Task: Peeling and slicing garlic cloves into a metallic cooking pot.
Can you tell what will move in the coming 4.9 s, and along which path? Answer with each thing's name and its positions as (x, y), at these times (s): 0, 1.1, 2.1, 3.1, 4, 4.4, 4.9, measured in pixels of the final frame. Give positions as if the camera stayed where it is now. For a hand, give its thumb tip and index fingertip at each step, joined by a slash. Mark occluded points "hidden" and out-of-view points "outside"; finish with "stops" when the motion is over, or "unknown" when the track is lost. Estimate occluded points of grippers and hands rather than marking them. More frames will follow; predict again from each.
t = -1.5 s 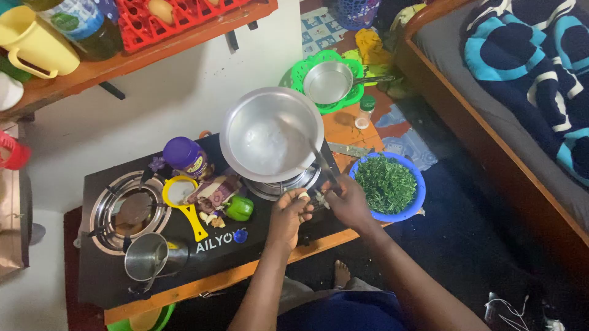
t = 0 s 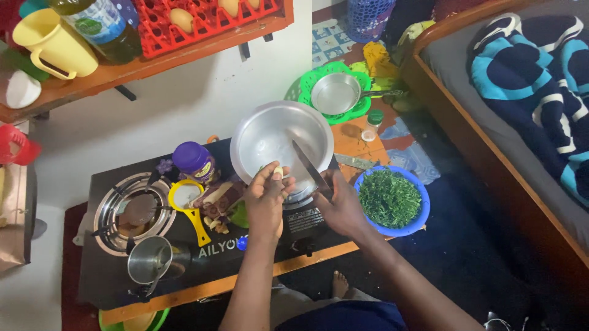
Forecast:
kitchen knife with dark handle: (312, 171) (262, 164) (267, 154) (260, 156) (269, 149) (263, 156) (264, 154)
peeled garlic clove: (278, 173) (279, 160) (277, 162) (276, 154) stops
left hand: (278, 175)/(277, 164) (280, 169)/(283, 153) (276, 159)/(283, 150) stops
right hand: (313, 194)/(322, 180) (295, 173)/(288, 162) (299, 160)/(295, 151) (291, 161)/(289, 151) (300, 156)/(297, 146) (295, 163)/(293, 151) (296, 161)/(292, 149)

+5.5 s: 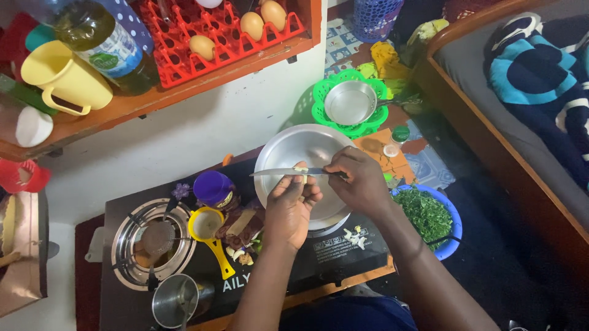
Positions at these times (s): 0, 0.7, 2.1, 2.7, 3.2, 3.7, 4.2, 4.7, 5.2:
kitchen knife with dark handle: (298, 171) (289, 179) (299, 174) (293, 180) (296, 174) (293, 181) (292, 181) (294, 176) (300, 171)

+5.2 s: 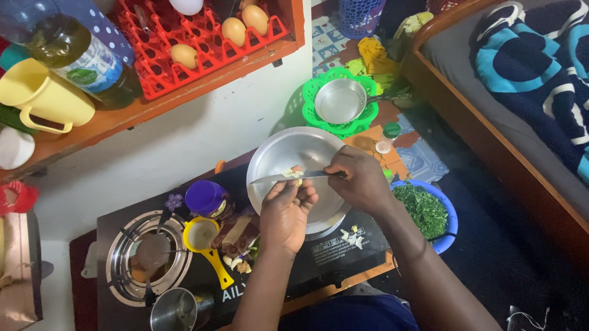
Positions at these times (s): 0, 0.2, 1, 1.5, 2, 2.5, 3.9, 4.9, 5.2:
kitchen knife with dark handle: (297, 176) (299, 173) (292, 183) (296, 180) (302, 174) (290, 185) (292, 190) (301, 179) (306, 173)
left hand: (293, 180)/(300, 169) (294, 180)/(300, 168) (294, 182)/(299, 169) (291, 181)/(298, 170) (295, 181)/(301, 169) (302, 185)/(302, 169) (296, 186)/(302, 169) (294, 184)/(302, 173) (295, 183)/(302, 181)

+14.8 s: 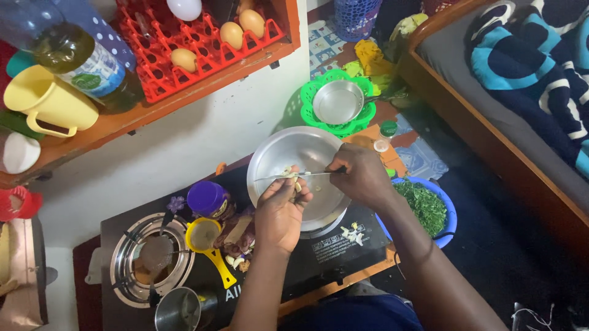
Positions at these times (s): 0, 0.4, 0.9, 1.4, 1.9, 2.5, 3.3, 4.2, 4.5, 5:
left hand: (289, 181)/(295, 169) (300, 184)/(300, 168) (298, 182)/(302, 169) (293, 181)/(301, 165) (289, 183)/(297, 167) (296, 180)/(301, 169) (298, 181)/(302, 169) (300, 186)/(298, 171) (294, 186)/(299, 172) (298, 182)/(302, 171)
right hand: (335, 177)/(332, 171) (326, 183)/(324, 174) (329, 178)/(327, 171) (326, 182)/(325, 173) (328, 181)/(325, 173) (331, 178)/(331, 170) (327, 179)/(326, 171) (324, 185)/(323, 176) (328, 182)/(325, 174) (334, 178)/(331, 171)

